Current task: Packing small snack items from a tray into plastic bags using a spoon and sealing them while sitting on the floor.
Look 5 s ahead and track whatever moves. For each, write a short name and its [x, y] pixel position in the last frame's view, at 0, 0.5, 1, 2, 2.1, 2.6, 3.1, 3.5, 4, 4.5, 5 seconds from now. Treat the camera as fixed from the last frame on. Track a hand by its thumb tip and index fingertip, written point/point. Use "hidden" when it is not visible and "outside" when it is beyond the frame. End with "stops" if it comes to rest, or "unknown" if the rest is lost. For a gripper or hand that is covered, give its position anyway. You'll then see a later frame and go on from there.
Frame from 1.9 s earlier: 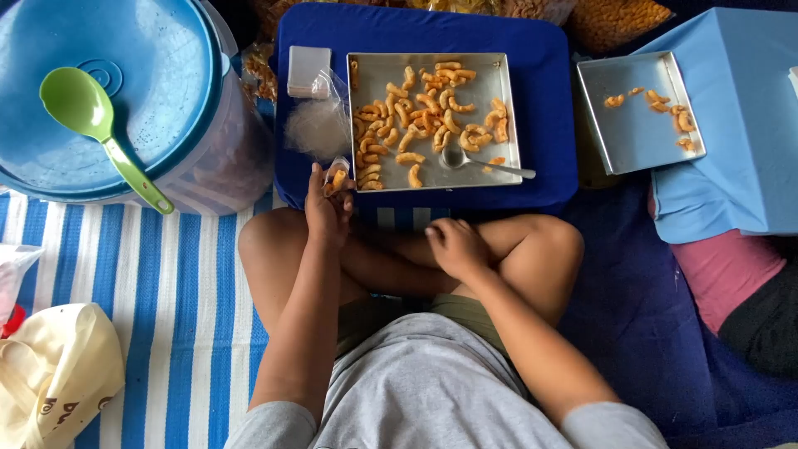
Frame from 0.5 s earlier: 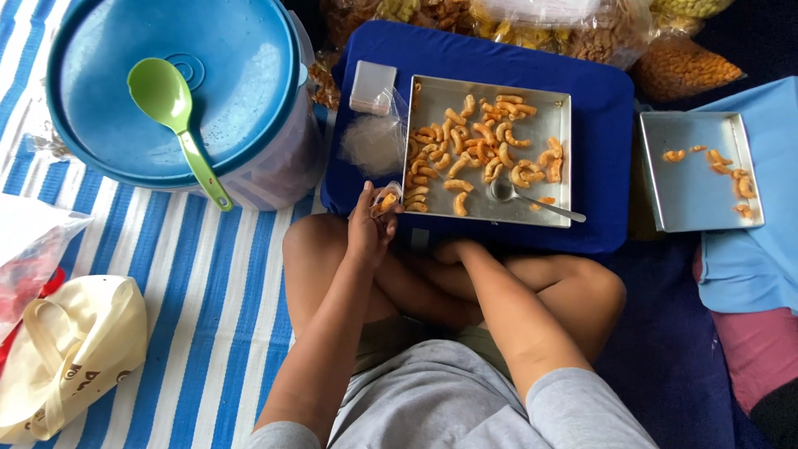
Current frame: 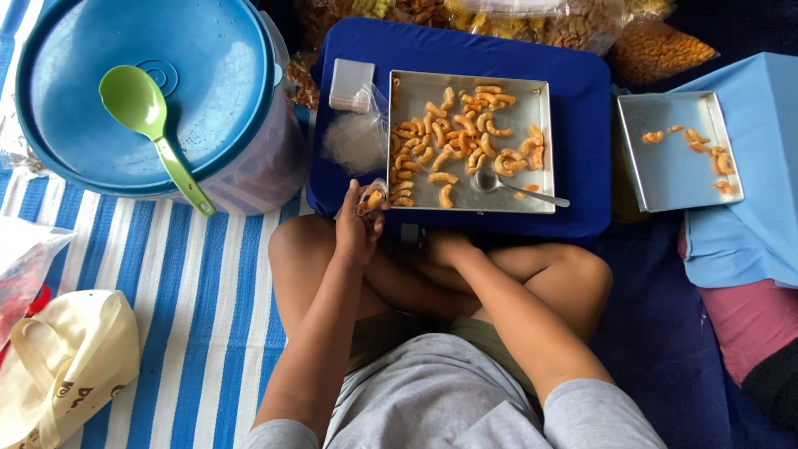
metal spoon: [512, 188] [512, 188] [512, 185] [485, 170] [482, 154] [455, 144] [437, 171] [440, 180] [474, 173] [508, 170] [499, 170]
small plastic bag of snacks: [372, 200] [376, 198] [376, 200] [377, 200] [376, 199] [372, 196] [370, 196] [370, 194] [384, 190] [441, 183] [457, 180]
left hand: [350, 181]/[374, 188] [356, 180]/[379, 186] [355, 182]/[379, 188] [356, 182]/[378, 187] [354, 181]/[377, 187] [351, 179]/[374, 185] [349, 177]/[372, 183] [348, 178]/[371, 185] [361, 172]/[379, 182] [420, 151]/[436, 179] [433, 158]/[452, 175]
right hand: [422, 247]/[432, 243] [459, 238]/[456, 231] [541, 196]/[539, 192] [493, 179]/[487, 173] [497, 165]/[493, 159] [474, 146]/[471, 142] [461, 170]/[460, 173] [465, 180]/[463, 181] [499, 178]/[494, 174] [549, 172]/[545, 175] [534, 170]/[536, 172]

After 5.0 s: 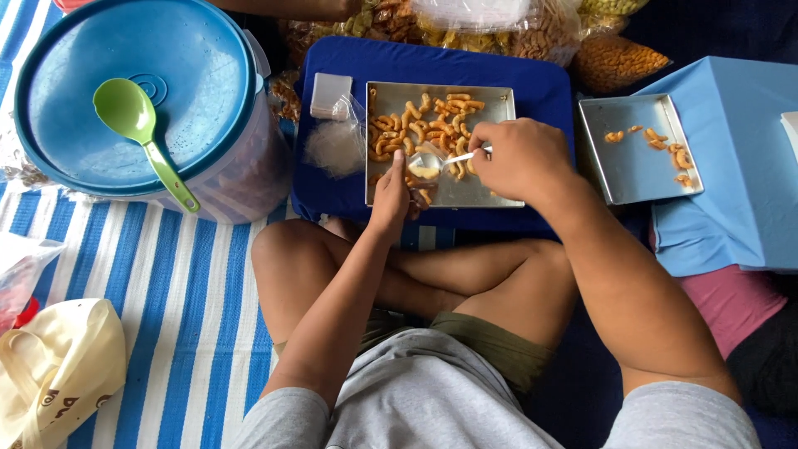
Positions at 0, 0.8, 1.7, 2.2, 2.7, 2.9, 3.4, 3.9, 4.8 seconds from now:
metal spoon: [454, 160] [470, 148] [506, 113] [458, 120] [418, 102] [417, 124] [456, 115] [475, 120] [477, 123]
small plastic bag of snacks: [420, 175] [380, 169] [362, 164] [360, 167] [358, 168] [351, 169] [380, 153] [393, 147] [410, 152]
left hand: [396, 153]/[417, 172] [351, 156]/[380, 161] [338, 152]/[363, 161] [335, 152]/[358, 159] [333, 153]/[355, 164] [328, 154]/[349, 164] [357, 141]/[366, 151] [368, 133]/[385, 143] [386, 136]/[400, 152]
right hand: [483, 155]/[486, 158] [497, 156]/[494, 152] [519, 123]/[521, 121] [475, 127]/[475, 124] [432, 103]/[427, 101] [433, 117]/[432, 117] [484, 106]/[482, 108] [508, 109]/[502, 116] [508, 119]/[501, 118]

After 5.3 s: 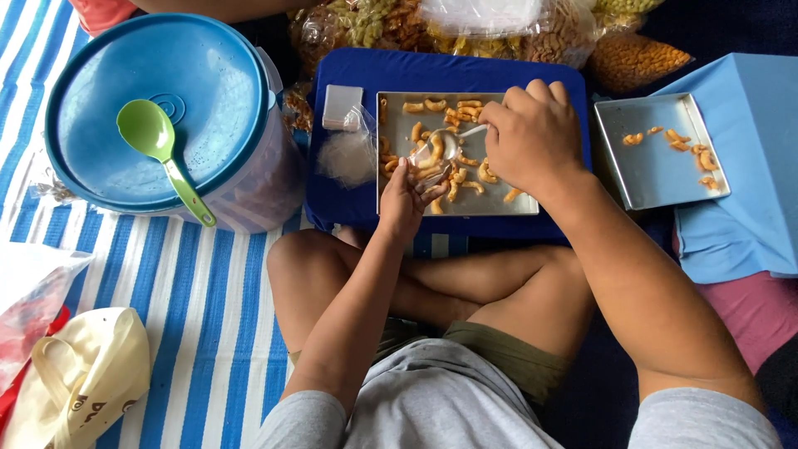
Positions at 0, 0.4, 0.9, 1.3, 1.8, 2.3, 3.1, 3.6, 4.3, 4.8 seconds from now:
metal spoon: [468, 133] [464, 135] [476, 130] [470, 149] [497, 129] [479, 145] [477, 149] [466, 146] [463, 167] [423, 168]
small plastic bag of snacks: [428, 162] [429, 166] [429, 166] [433, 176] [402, 169] [367, 173] [365, 176] [366, 178] [363, 180] [355, 184]
left hand: [401, 160]/[425, 163] [399, 158]/[430, 156] [400, 161]/[428, 158] [412, 165]/[427, 158] [378, 166]/[394, 162] [344, 174]/[368, 169] [342, 178]/[366, 173] [342, 179]/[367, 176] [340, 181]/[364, 177] [321, 187]/[350, 180]
right hand: [496, 121]/[491, 122] [495, 123]/[488, 120] [514, 117]/[506, 116] [503, 137]/[494, 137] [536, 133]/[526, 127] [500, 148]/[494, 145] [495, 155]/[490, 150] [486, 152]/[481, 147] [479, 170]/[474, 166] [443, 171]/[437, 166]

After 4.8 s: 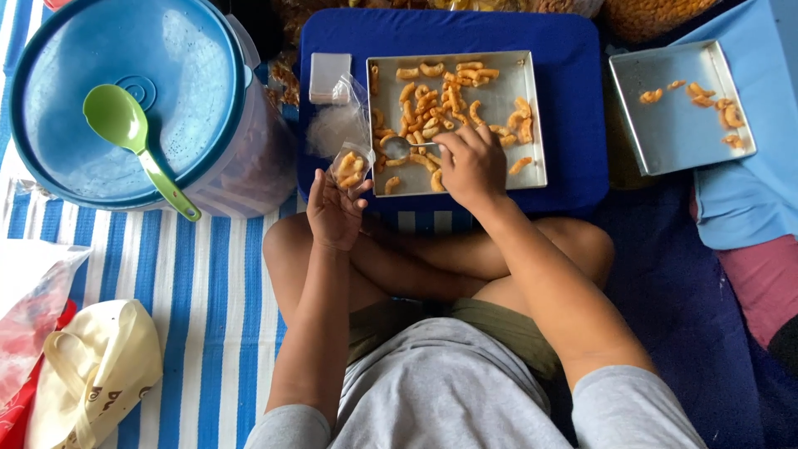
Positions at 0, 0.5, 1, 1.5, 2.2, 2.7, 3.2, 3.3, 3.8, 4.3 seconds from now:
metal spoon: [421, 146] [415, 141] [437, 172] [414, 173] [480, 123] [471, 140] [464, 127] [461, 123] [465, 126] [461, 138]
small plastic bag of snacks: [349, 167] [350, 169] [353, 170] [355, 169] [407, 158] [431, 164] stops
left hand: [313, 171]/[344, 163] [315, 174]/[345, 164] [320, 174]/[347, 163] [324, 172]/[347, 163] [388, 161]/[396, 150] [415, 152]/[426, 146] [412, 149]/[428, 146] [403, 146]/[426, 141] [405, 147]/[428, 141] [409, 151]/[427, 143]
right hand: [444, 148]/[437, 143] [440, 144]/[434, 139] [457, 167]/[452, 166] [433, 170]/[429, 169] [518, 118]/[512, 114] [500, 131]/[497, 130] [491, 121]/[488, 120] [498, 116]/[484, 115] [511, 123]/[490, 124] [505, 141]/[479, 137]

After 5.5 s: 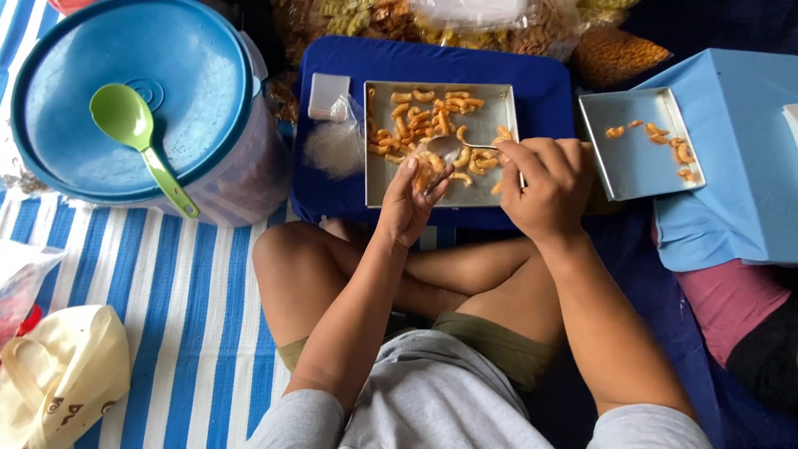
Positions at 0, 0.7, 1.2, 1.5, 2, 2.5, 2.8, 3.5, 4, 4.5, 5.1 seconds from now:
metal spoon: [474, 146] [451, 131] [651, 105] [693, 173] [662, 188] [587, 174] [569, 175] [553, 181] [552, 183] [549, 185] [546, 188]
small plastic bag of snacks: [429, 172] [437, 176] [606, 147] [650, 173] [620, 172] [620, 172] [620, 172] hidden hidden hidden hidden
left hand: [412, 159]/[423, 148] [423, 172]/[427, 157] [455, 205]/[456, 186] [546, 361]/[577, 351] [479, 417]/[519, 426] [317, 194]/[328, 181] [330, 177]/[323, 156] [335, 173]/[332, 170] [329, 165]/[324, 165] [325, 158]/[322, 155] [324, 129]/[326, 117]
right hand: [515, 150]/[494, 144] [463, 163]/[468, 170] [635, 157]/[631, 163] [665, 181]/[661, 184] [640, 197]/[638, 203] [578, 196]/[588, 184] [567, 201]/[574, 185] [559, 203]/[556, 192] [559, 206]/[554, 196] [557, 208]/[551, 198] [555, 210]/[548, 201]

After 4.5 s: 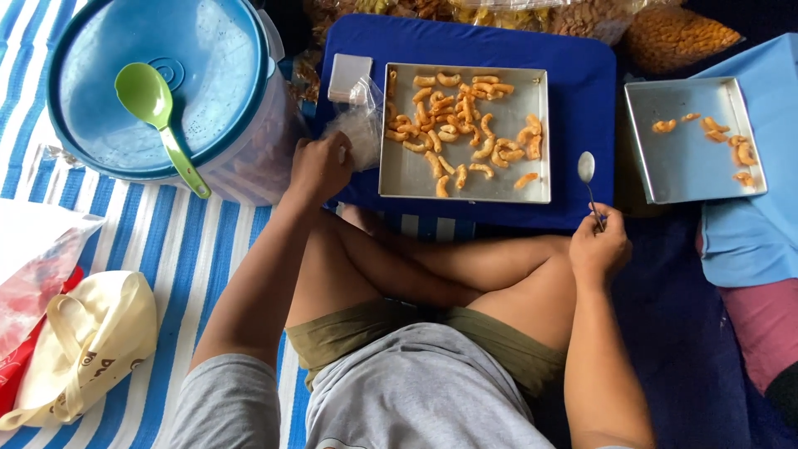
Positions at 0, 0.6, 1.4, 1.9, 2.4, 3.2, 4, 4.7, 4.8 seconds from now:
metal spoon: [591, 193] [588, 195] [488, 150] [469, 154] [482, 153] [472, 154] [486, 146] stops
small empty plastic bag: hidden [359, 133] [430, 175] [427, 188] [447, 209] [447, 203] [445, 200] [458, 213] [457, 214]
left hand: [348, 154]/[346, 151] [343, 128]/[345, 116] [423, 177]/[426, 182] [417, 179]/[419, 210] [443, 199]/[441, 198] [435, 182]/[432, 214] [431, 177]/[439, 210] [452, 205]/[448, 203] [450, 202]/[448, 204]
right hand: [598, 219]/[592, 208] [596, 221]/[589, 211] [476, 181]/[469, 178] [443, 194]/[443, 194] [453, 192]/[459, 196] [453, 193]/[450, 197] [454, 198]/[461, 198] [461, 196]/[471, 203] [461, 197]/[471, 203]

